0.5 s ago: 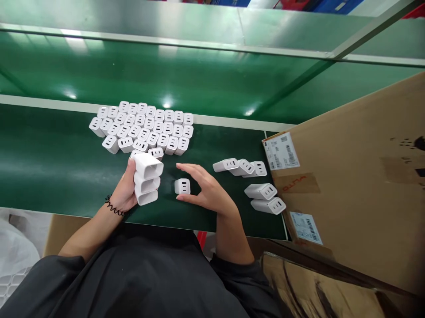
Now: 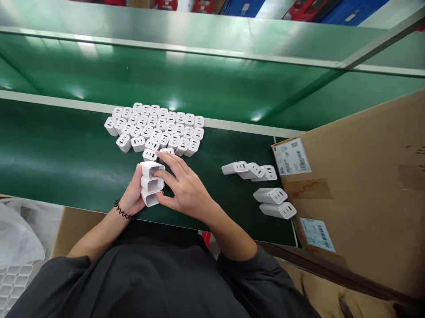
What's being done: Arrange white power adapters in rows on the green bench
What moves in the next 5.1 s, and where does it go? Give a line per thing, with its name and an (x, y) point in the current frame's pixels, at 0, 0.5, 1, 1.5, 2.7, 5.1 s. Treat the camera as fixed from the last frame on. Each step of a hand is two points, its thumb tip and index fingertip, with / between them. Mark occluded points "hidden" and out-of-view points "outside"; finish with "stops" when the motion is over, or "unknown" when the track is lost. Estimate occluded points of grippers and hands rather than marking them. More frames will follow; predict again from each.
bunch of three white power adapters: (152, 183) (133, 190) (33, 247) outside hidden hidden
left hand: (139, 163)/(161, 168) (135, 199)/(130, 183) (51, 247)/(40, 238) outside unknown
right hand: (160, 187)/(153, 177) (139, 191)/(131, 183) (94, 206)/(85, 187) (93, 217)/(84, 208) (94, 213)/(85, 208) (167, 194)/(163, 171)

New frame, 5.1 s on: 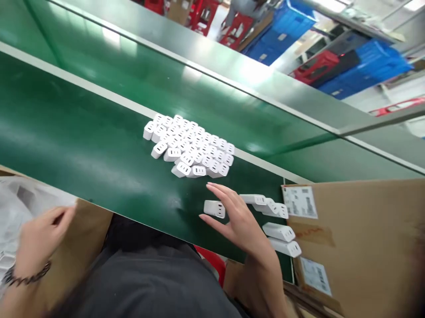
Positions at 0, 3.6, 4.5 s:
white power adapter: (197, 171) hidden (206, 169)
left hand: (84, 202)/(81, 210) outside (185, 179)/(187, 162)
right hand: (202, 212)/(203, 188) (140, 223)/(135, 219) (201, 177)/(207, 164)

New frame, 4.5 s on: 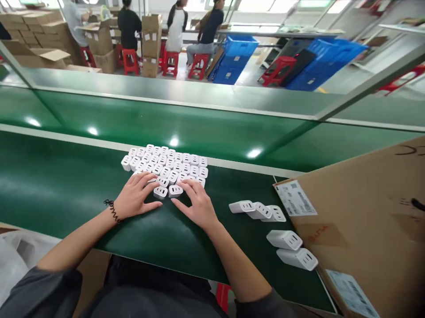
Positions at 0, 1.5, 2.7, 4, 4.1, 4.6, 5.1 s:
white power adapter: (160, 192) (164, 201) (173, 200) (174, 202) stops
white power adapter: (175, 190) (179, 201) (183, 201) stops
white power adapter: (163, 181) (163, 181) (164, 198) (165, 196) (165, 197) (164, 199) (164, 201)
white power adapter: hidden (151, 179) (156, 195) stops
white power adapter: hidden hidden (140, 176) (141, 183) (144, 188) (145, 196) (146, 198)
left hand: (159, 202)/(157, 187) (156, 197)/(153, 196) (164, 203)/(167, 188) (137, 186)/(144, 180) (138, 190)/(149, 184) (146, 205)/(161, 186) (154, 209)/(164, 188)
right hand: (174, 198)/(176, 185) (164, 213)/(169, 188) (169, 205)/(169, 190) (168, 206)/(166, 194) stops

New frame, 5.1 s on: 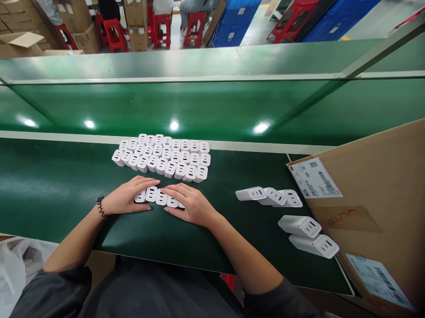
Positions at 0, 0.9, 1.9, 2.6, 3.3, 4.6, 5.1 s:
white power adapter: (181, 205) (189, 201) (189, 201) (189, 201) (189, 201) (183, 196) (180, 200)
white power adapter: (190, 173) (191, 174) (197, 204) (193, 198) (193, 198) (192, 200) (191, 202)
white power adapter: (201, 174) (202, 173) (205, 173) (205, 176) (204, 200) (202, 203) (201, 204)
right hand: (166, 206)/(160, 192) (196, 181)/(193, 168) (194, 203)/(191, 194) (199, 186)/(198, 172) (202, 210)/(192, 186) (183, 210)/(179, 190) (183, 213)/(178, 190)

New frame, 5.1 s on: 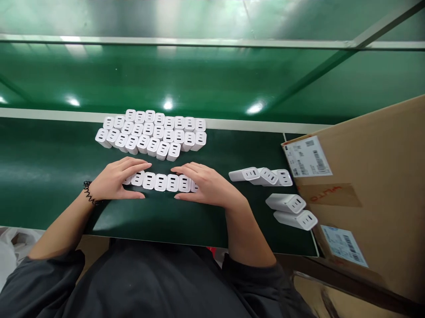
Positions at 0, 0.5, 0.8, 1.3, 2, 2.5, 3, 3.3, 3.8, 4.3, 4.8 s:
white power adapter: (161, 182) (160, 182) (161, 182) (161, 182) (174, 220) (175, 213) (177, 210) (185, 210) stops
white power adapter: (173, 183) (173, 183) (173, 183) (173, 183) (173, 183) (173, 183) (167, 189) (174, 210) (172, 207) stops
white power adapter: (184, 184) (185, 184) (185, 183) (184, 182) (191, 207) (189, 208) (189, 211) (198, 212) hidden hidden hidden
white power adapter: (194, 185) (196, 185) (195, 185) (194, 184) (205, 208) (201, 208) hidden hidden hidden hidden hidden
left hand: (145, 195)/(151, 166) (146, 195)/(152, 167) (156, 195)/(161, 172) (162, 195)/(165, 173) (180, 228)/(182, 210) (171, 206)/(172, 183) (169, 198)/(176, 182) (174, 223)/(180, 204) (135, 196)/(131, 164) (136, 193)/(132, 162) (146, 198)/(149, 166)
right hand: (175, 195)/(171, 172) (181, 196)/(175, 169) (184, 197)/(177, 167) (184, 196)/(181, 172) (193, 215)/(190, 201) (192, 224)/(190, 193) (176, 220)/(179, 201) (183, 221)/(184, 199) (170, 215)/(170, 195) stops

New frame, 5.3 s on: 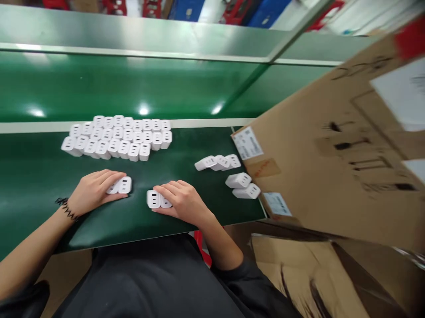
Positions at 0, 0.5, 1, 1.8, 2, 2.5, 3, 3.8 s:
white power adapter: (165, 201) (211, 181) (212, 180) (210, 182) (210, 182) (210, 182) (210, 182) hidden
white power adapter: (153, 199) (198, 176) (200, 176) (199, 179) (199, 179) (199, 179) (199, 179) hidden
white power adapter: (125, 185) (132, 184) (127, 176) (104, 172) (100, 166) (82, 175) (84, 194) outside
white power adapter: (114, 186) (121, 185) (115, 179) (89, 174) (88, 174) (82, 193) (86, 205) outside
white power adapter: hidden hidden hidden hidden (81, 182) (85, 207) (92, 214) outside
left hand: (128, 193)/(127, 175) (132, 192)/(134, 175) (128, 185)/(126, 169) (105, 181)/(102, 165) (94, 173)/(97, 158) (62, 176)/(92, 171) (63, 229)/(53, 214) outside
right hand: (154, 208)/(157, 189) (199, 183)/(201, 168) (205, 184)/(210, 170) (131, 163)/(121, 148) (126, 168)/(116, 152) (90, 195)/(82, 184) (96, 206)/(85, 197) unknown

